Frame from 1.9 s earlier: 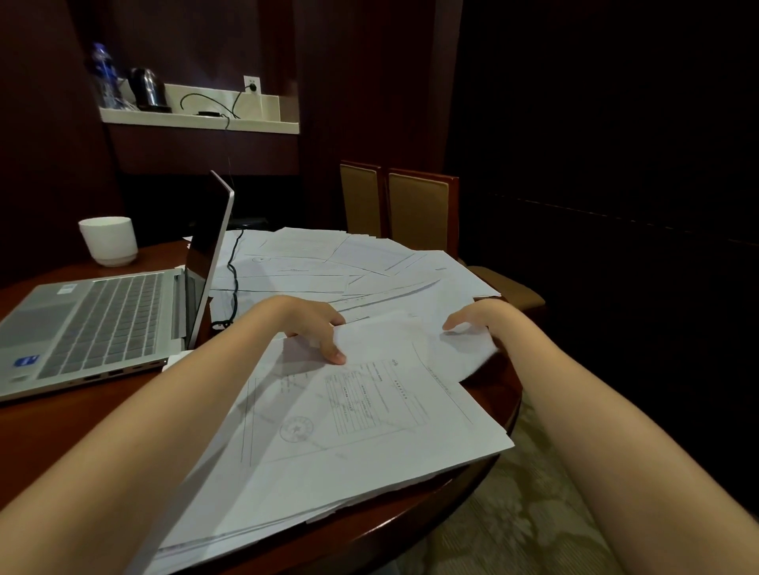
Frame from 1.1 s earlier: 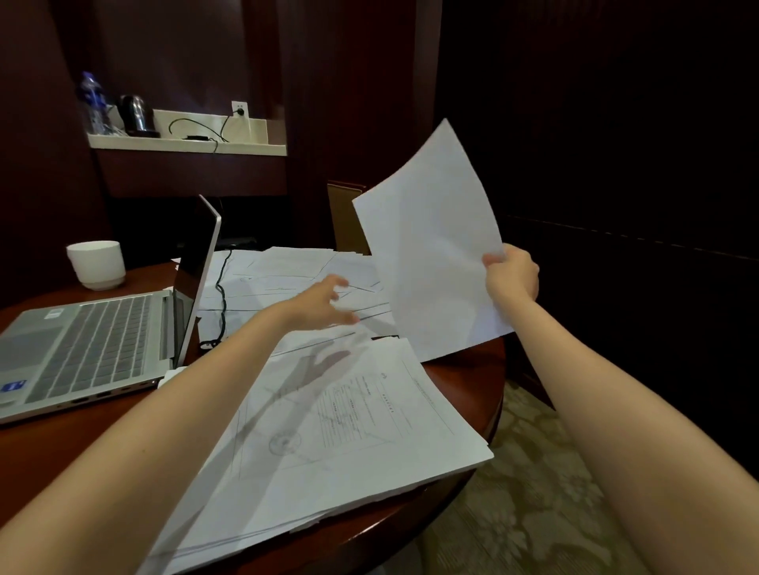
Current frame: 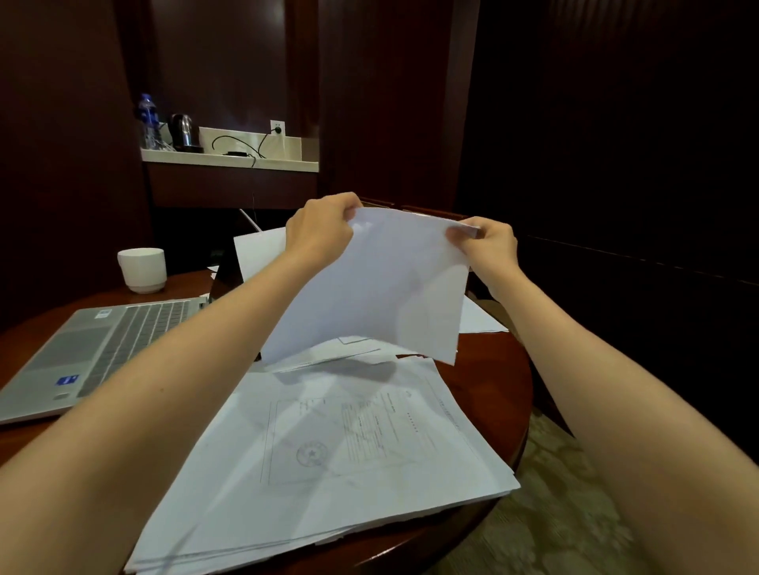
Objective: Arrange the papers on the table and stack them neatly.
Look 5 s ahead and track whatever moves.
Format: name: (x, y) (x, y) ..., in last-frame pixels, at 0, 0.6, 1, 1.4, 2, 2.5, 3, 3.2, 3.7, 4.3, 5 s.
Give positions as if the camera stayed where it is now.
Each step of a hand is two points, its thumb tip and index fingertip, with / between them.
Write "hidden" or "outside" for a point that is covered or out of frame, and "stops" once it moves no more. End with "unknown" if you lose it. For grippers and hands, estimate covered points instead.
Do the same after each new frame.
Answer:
blank white paper sheet: (368, 285) (373, 286) (368, 350) (344, 434) (357, 444) stops
bunch of papers with printed tables: hidden hidden hidden hidden (310, 295) (310, 295) (310, 295) (302, 287) (302, 289) (326, 289) (352, 297)
left hand: (339, 213)/(357, 208) (350, 203)/(370, 201) (349, 276)/(357, 285) (319, 353)/(328, 360) (322, 350)/(335, 349) (325, 323)/(333, 305) (335, 313)/(348, 293) (336, 311)/(342, 307) (309, 311)/(326, 298) (352, 320)/(359, 323) (349, 329)/(362, 312)
right hand: (449, 224)/(444, 230) (461, 226)/(459, 226) (440, 298)/(452, 295) (431, 351)/(431, 348) (418, 340)/(413, 336) (386, 318)/(379, 313) (370, 315)/(367, 314) (374, 308)/(371, 311) (385, 300)/(388, 299) (379, 291)/(373, 290) (410, 303)/(404, 302)

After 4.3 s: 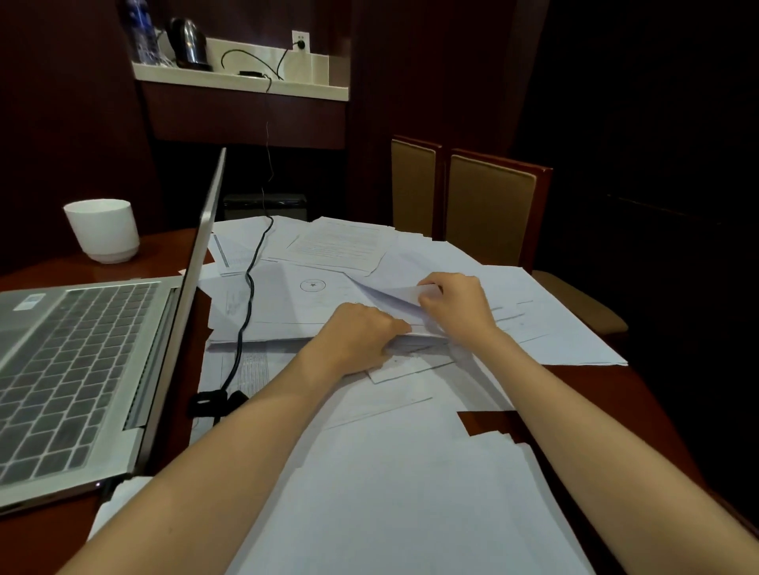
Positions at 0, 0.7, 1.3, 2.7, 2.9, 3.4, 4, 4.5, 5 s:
bunch of papers with printed tables: (350, 306) (391, 327) (395, 342) (443, 330) (432, 350) (516, 310) (529, 273) (495, 314) (485, 313)
left hand: (388, 333)/(398, 336) (383, 351)/(402, 320) (360, 363)/(396, 351) (406, 345)/(453, 329) (457, 406)/(479, 370) (387, 298)/(327, 248) (396, 212)/(386, 212) (396, 211)/(382, 192) (386, 233)/(370, 221)
right hand: (431, 288)/(419, 283) (483, 318)/(471, 315) (480, 330)/(475, 333) (567, 309)/(512, 318) (522, 397)/(515, 375) (623, 357)/(621, 333) (662, 294)/(664, 279) (639, 290)/(632, 282) (629, 306)/(624, 294)

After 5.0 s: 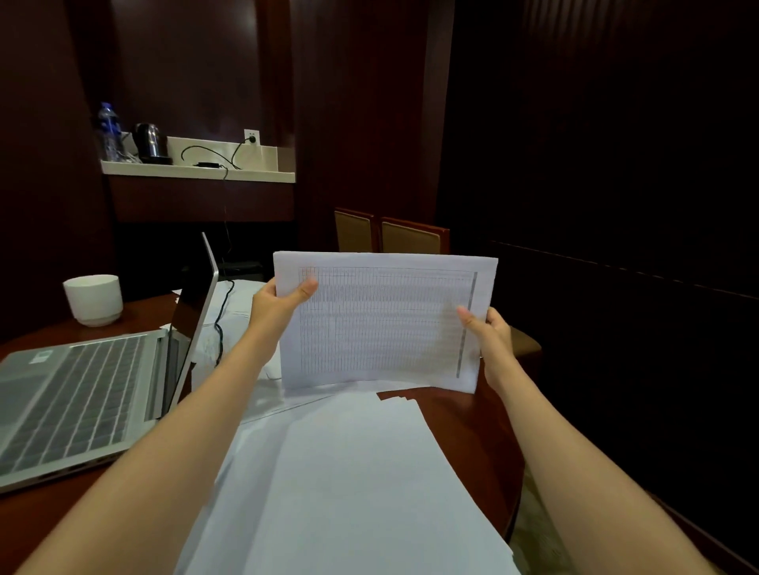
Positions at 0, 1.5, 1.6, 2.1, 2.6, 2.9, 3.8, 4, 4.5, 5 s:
bunch of papers with printed tables: (383, 322) (346, 453) (342, 471) (324, 508) stops
thin bunch of blank white papers: hidden hidden hidden (321, 334) (321, 334) (321, 334) (303, 338) (305, 334) (307, 341) (296, 346)
left hand: (314, 277)/(306, 272) (324, 360)/(329, 361) (318, 381)/(322, 394) (310, 425)/(321, 421) (280, 384)/(290, 358) (291, 361)/(298, 342) (279, 372)/(302, 347) (286, 362)/(298, 349) (281, 358)/(292, 358) (278, 359)/(287, 345)
right hand: (457, 307)/(461, 303) (430, 383)/(420, 385) (423, 380)/(416, 384) (406, 406)/(404, 405) (374, 372)/(364, 366) (344, 361)/(340, 351) (339, 335)/(338, 331) (348, 337)/(343, 334) (349, 346)/(350, 345) (306, 355)/(312, 368)

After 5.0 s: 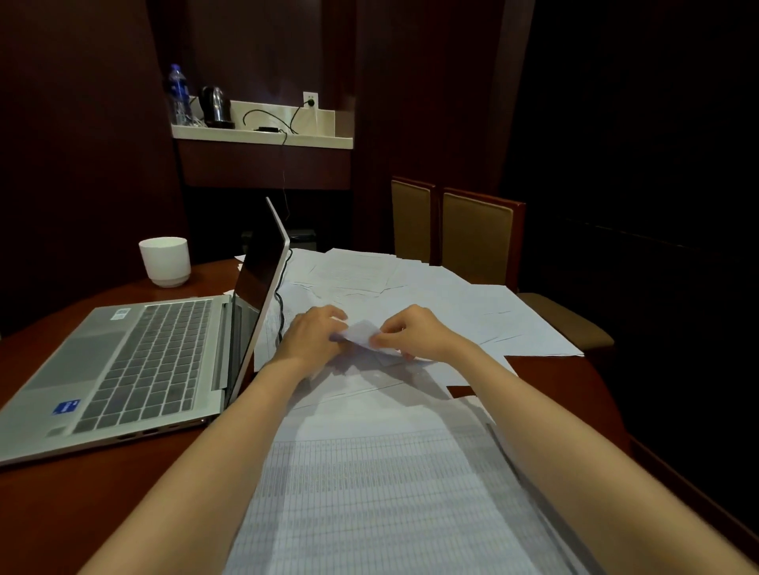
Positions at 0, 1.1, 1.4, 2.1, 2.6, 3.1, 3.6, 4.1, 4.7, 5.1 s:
thin bunch of blank white papers: (362, 326) (446, 285) (449, 301) (461, 278) (440, 316) (400, 410) (394, 491) (397, 498) stops
bunch of white papers with handwriting: hidden hidden hidden hidden hidden hidden (430, 318) (430, 318) (430, 318) (403, 311)
left hand: (341, 337)/(350, 323) (348, 239)/(343, 237) (375, 280)/(362, 270) (387, 273)/(376, 190) (443, 246)/(445, 217) (403, 331)/(403, 341) (393, 419)/(394, 413) (373, 373)/(395, 377) (348, 318)/(344, 308) (340, 296)/(334, 295)
right hand: (371, 337)/(377, 351) (535, 285)/(538, 281) (532, 303)/(542, 297) (552, 288)/(546, 282) (548, 322)/(538, 313) (516, 366)/(505, 367) (499, 404)/(493, 399) (479, 366)/(465, 358) (402, 331)/(407, 313) (390, 318)/(389, 310)

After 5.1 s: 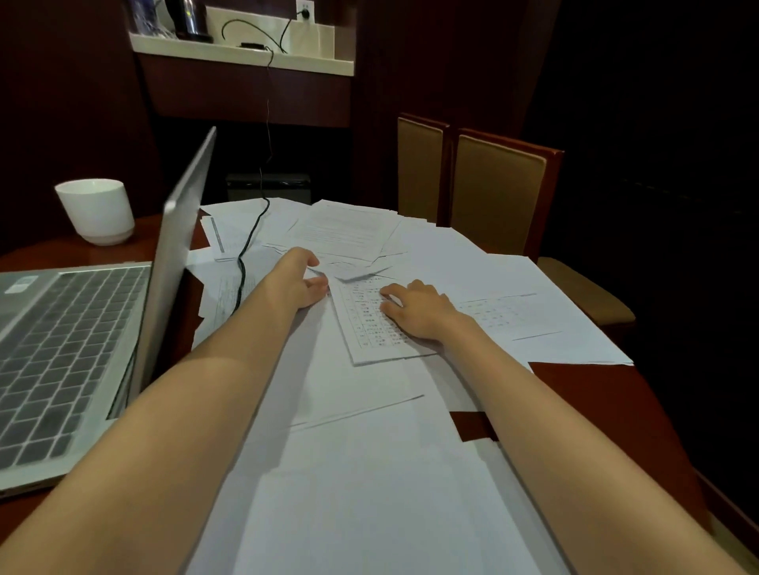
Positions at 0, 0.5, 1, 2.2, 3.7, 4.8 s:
bunch of white papers with handwriting: (397, 302) (397, 299) (401, 313) (410, 341) (453, 348) (545, 208)
left hand: (318, 269)/(312, 265) (337, 266)/(328, 264) (331, 284)/(322, 279) (405, 378)/(389, 389) (368, 368)/(362, 373) (399, 251)/(391, 214)
right hand: (383, 300)/(383, 287) (384, 299)/(382, 288) (406, 318)/(427, 291) (433, 286)/(430, 280) (499, 359)/(515, 358) (586, 325)/(593, 299)

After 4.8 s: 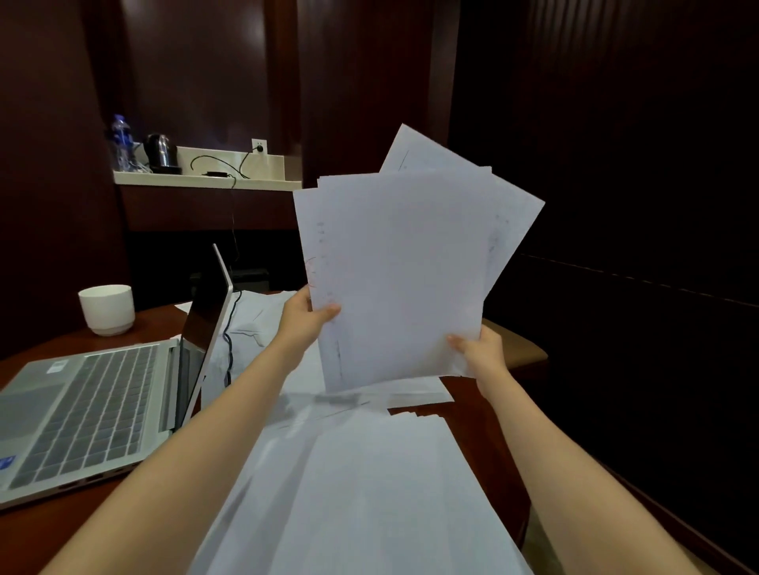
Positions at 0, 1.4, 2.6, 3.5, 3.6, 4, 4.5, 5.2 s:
bunch of white papers with handwriting: (403, 275) (363, 259) (358, 467) (329, 533) stops
loose white paper sheets: (326, 397) (326, 397) (326, 397) (326, 397) (326, 397) (326, 382) (313, 363) (319, 359)
left hand: (339, 304)/(333, 286) (326, 267)/(310, 274) (357, 369)/(357, 373) (323, 426)/(333, 383) (318, 423)/(334, 379) (293, 397)/(308, 370) (300, 357)/(305, 365) (339, 382)/(367, 355)
right hand: (449, 336)/(454, 323) (434, 321)/(454, 326) (433, 397)/(424, 397) (383, 388)/(389, 382) (378, 387)/(385, 385) (364, 394)/(380, 395) (355, 374)/(365, 377) (370, 357)/(365, 363)

